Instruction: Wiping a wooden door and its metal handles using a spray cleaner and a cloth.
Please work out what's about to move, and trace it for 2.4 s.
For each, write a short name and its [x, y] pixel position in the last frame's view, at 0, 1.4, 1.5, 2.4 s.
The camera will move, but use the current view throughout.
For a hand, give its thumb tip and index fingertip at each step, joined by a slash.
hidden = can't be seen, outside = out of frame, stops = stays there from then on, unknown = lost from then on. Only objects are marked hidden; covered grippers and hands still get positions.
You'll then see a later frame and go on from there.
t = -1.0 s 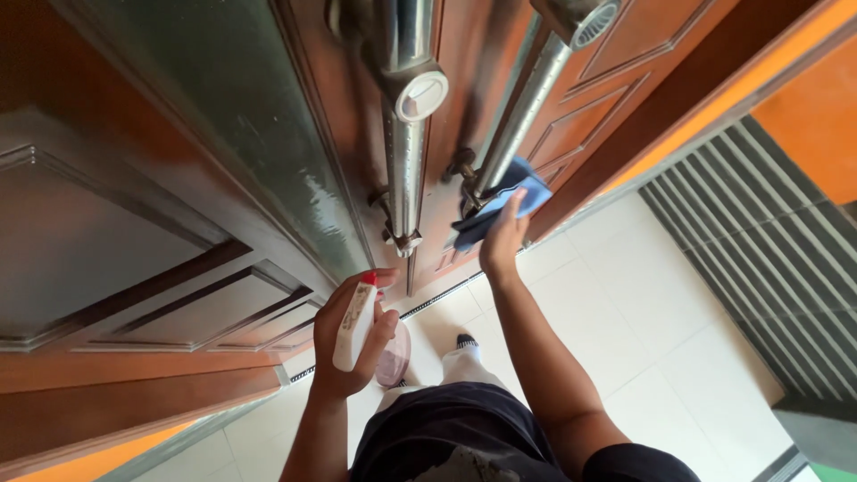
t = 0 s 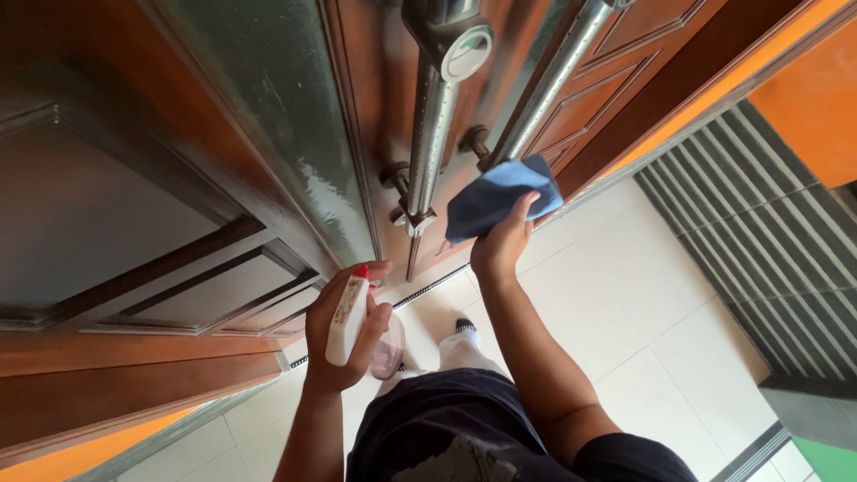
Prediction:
blue cloth: [501, 197] [552, 158] [556, 170] [475, 194]
right hand: [536, 196]/[513, 184] [553, 168]/[549, 152] [565, 180]/[557, 165] [503, 164]/[485, 164]

